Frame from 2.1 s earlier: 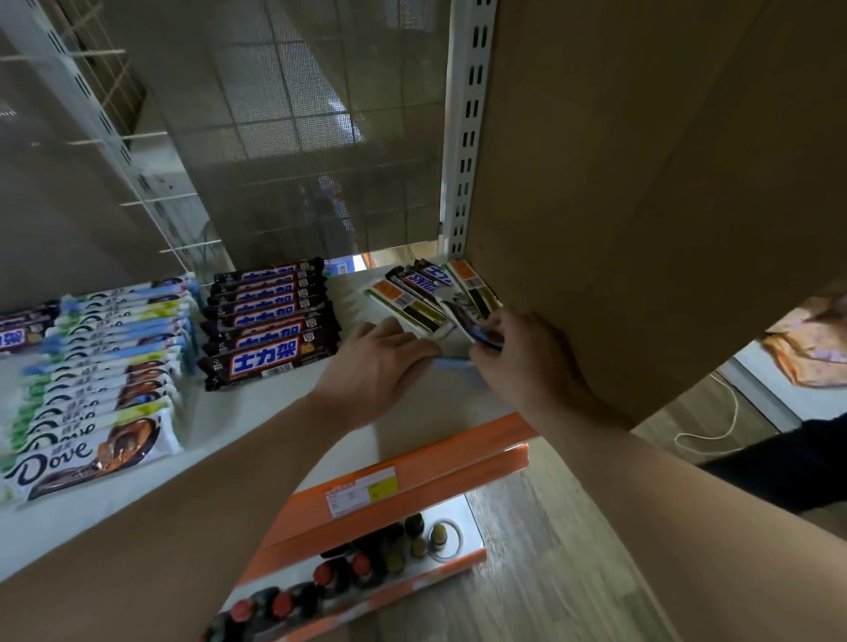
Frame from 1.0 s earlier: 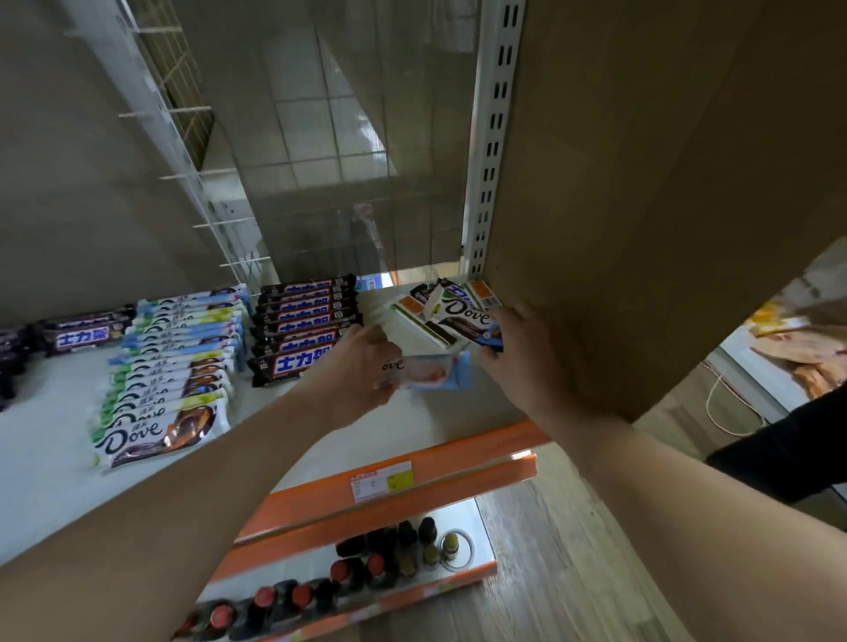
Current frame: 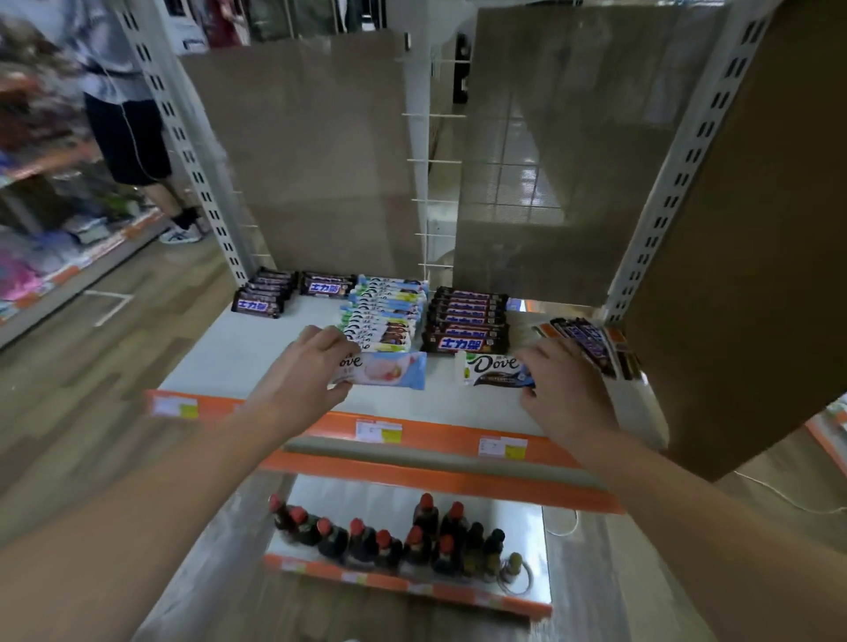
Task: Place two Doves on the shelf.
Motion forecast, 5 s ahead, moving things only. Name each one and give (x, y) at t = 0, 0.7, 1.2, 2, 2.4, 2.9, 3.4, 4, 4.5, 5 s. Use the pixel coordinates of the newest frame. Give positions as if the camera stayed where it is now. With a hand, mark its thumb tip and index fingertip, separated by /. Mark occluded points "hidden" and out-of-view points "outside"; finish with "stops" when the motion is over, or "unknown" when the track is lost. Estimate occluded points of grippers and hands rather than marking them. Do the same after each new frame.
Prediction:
light blue Dove bar: (380, 369) (256, 353) (265, 357) (311, 372) (356, 374) stops
white and green Dove bar: (499, 371) (363, 361) (353, 365) (358, 362) (365, 358) stops
left hand: (344, 386)/(354, 354) (223, 366)/(237, 339) (239, 371)/(250, 344) (284, 382)/(296, 357) (332, 386)/(342, 361) (340, 387)/(346, 357) (335, 375)/(338, 361) (353, 377)/(362, 368) (460, 401)/(470, 387) (550, 414)/(562, 392)
right hand: (529, 386)/(516, 353) (388, 377)/(380, 346) (369, 386)/(362, 358) (375, 383)/(370, 354) (410, 373)/(397, 345) (395, 386)/(396, 360) (398, 383)/(396, 361) (432, 387)/(433, 370) (534, 420)/(541, 407) (619, 421)/(621, 398)

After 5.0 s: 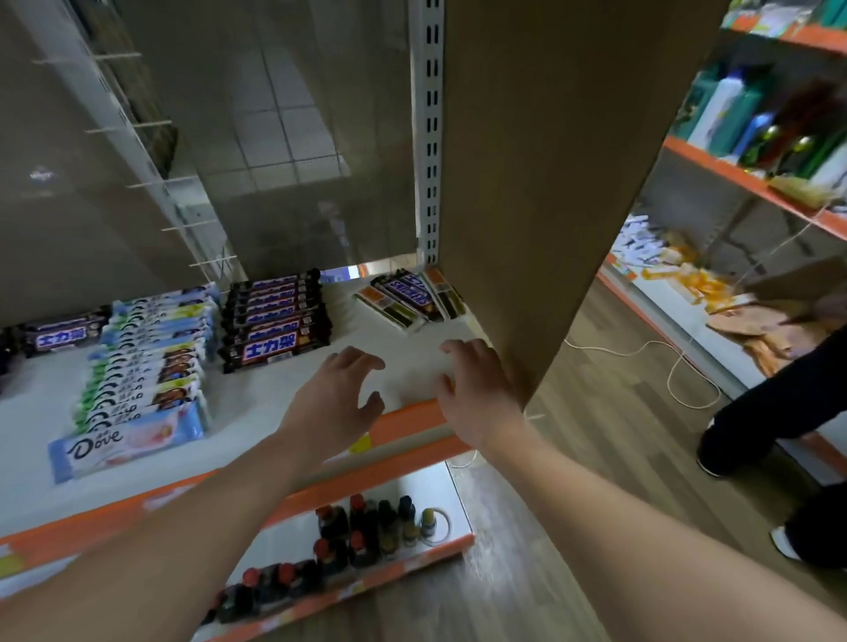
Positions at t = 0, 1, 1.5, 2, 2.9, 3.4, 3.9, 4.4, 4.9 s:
white and brown Dove bar: (389, 308) (402, 341) (389, 370) (379, 373) (222, 377) (121, 419) outside outside outside
white and green Dove bar: (443, 293) (437, 297) (430, 330) (425, 326) (378, 337) (301, 365) (195, 399) (112, 434) (110, 437)
left hand: (378, 392)/(385, 362) (407, 344)/(411, 334) (388, 360)/(381, 338) (355, 390)/(356, 366) (177, 421)/(178, 374) (72, 469)/(70, 419) outside outside outside
right hand: (444, 371)/(442, 345) (445, 320)/(444, 298) (436, 347)/(448, 337) (433, 348)/(436, 325) (414, 360)/(388, 327) (340, 382)/(313, 349) (248, 413)/(222, 379) (174, 452)/(147, 417) (166, 458)/(139, 429)

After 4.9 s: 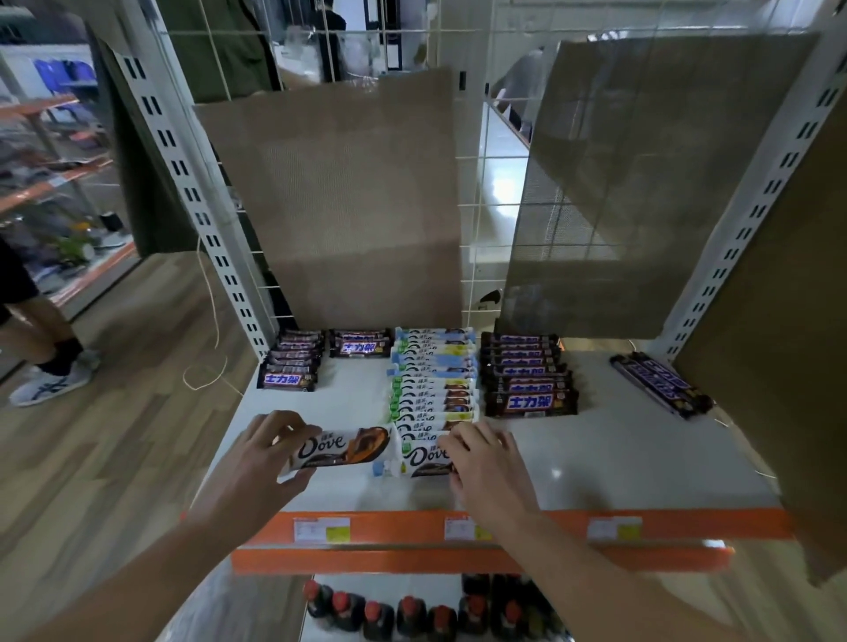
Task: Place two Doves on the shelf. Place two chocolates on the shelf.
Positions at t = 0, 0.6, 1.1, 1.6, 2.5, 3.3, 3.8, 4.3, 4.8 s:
white and brown Dove bar: (340, 447) (351, 465) (410, 483) (435, 476) stops
left hand: (307, 476)/(316, 434) (319, 487)/(328, 447) (379, 502)/(387, 464) (403, 506)/(412, 463) (398, 499)/(402, 465) (405, 476)/(409, 448) (568, 465)/(567, 437) (665, 472)/(655, 441) (633, 471)/(625, 442)
right hand: (454, 484)/(441, 451) (443, 498)/(432, 459) (484, 487)/(452, 442) (476, 480)/(477, 452) (467, 476)/(469, 463) (490, 467)/(495, 458) (652, 471)/(655, 472) (721, 444)/(715, 427) (657, 404)/(665, 380)

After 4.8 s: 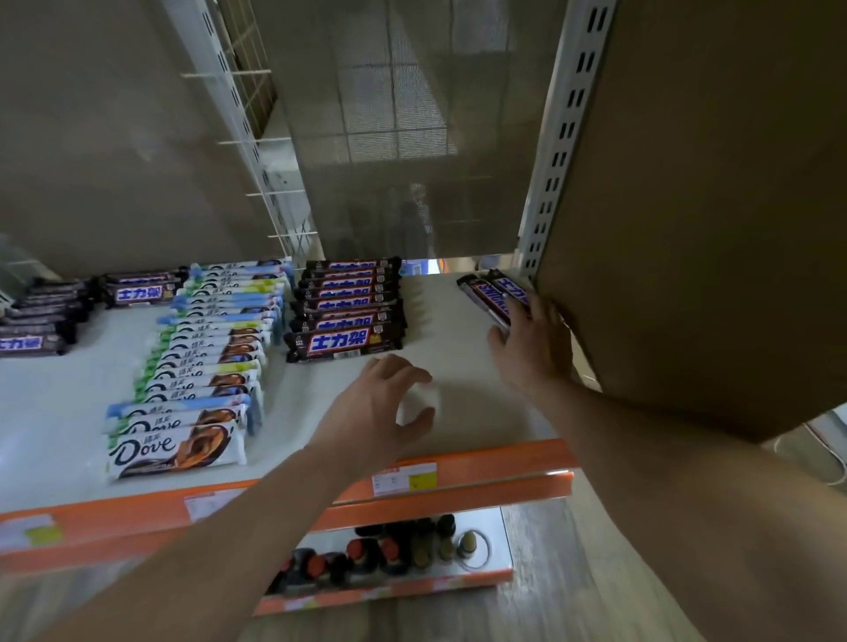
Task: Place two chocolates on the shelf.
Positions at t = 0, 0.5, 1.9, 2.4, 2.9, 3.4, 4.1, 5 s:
brown Snickers bar: (488, 300) (484, 323) (475, 391) (477, 392) (375, 317) (331, 309) (175, 345) (180, 358)
brown Snickers bar: (512, 291) (505, 312) (511, 343) (512, 347) (515, 316) (487, 312) (393, 343) (348, 361)
left hand: (430, 410)/(430, 376) (433, 404)/(435, 373) (446, 374)/(451, 373) (462, 398)/(461, 377) (343, 335)/(347, 298) (297, 325)/(296, 291) (136, 375)/(130, 335) (142, 386)/(136, 349)
right hand: (495, 327)/(510, 298) (497, 352)/(507, 324) (531, 362)/(528, 354) (526, 366)/(532, 336) (546, 338)/(535, 304) (517, 329)/(508, 296) (427, 359)/(406, 327) (378, 372)/(359, 343)

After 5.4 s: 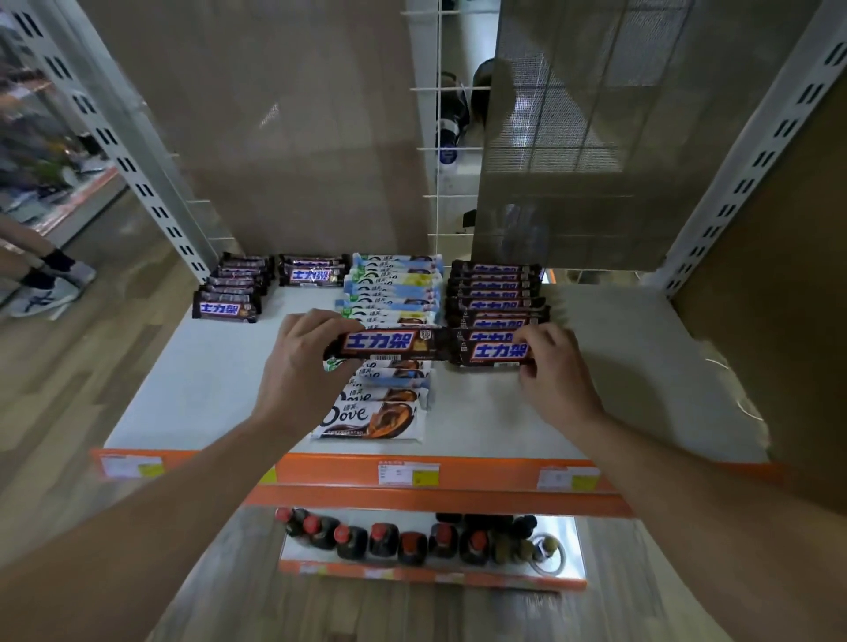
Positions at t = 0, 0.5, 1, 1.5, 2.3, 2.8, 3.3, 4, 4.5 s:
brown Snickers bar: (388, 343) (408, 350) (434, 362) (503, 366) (508, 364) (506, 359) stops
left hand: (357, 361)/(357, 328) (373, 367)/(378, 334) (403, 376)/(406, 343) (472, 376)/(471, 346) (479, 373)/(473, 352) (470, 363)/(468, 346) (471, 358)/(469, 341) (474, 351)/(473, 331) (474, 355)/(468, 339)
right hand: (528, 369)/(517, 344) (518, 367)/(516, 348) (516, 365)/(517, 346) (544, 370)/(543, 342) (539, 374)/(540, 353) (532, 371)/(535, 349) (531, 368)/(535, 346) (532, 359)/(539, 342) (559, 357)/(559, 338)

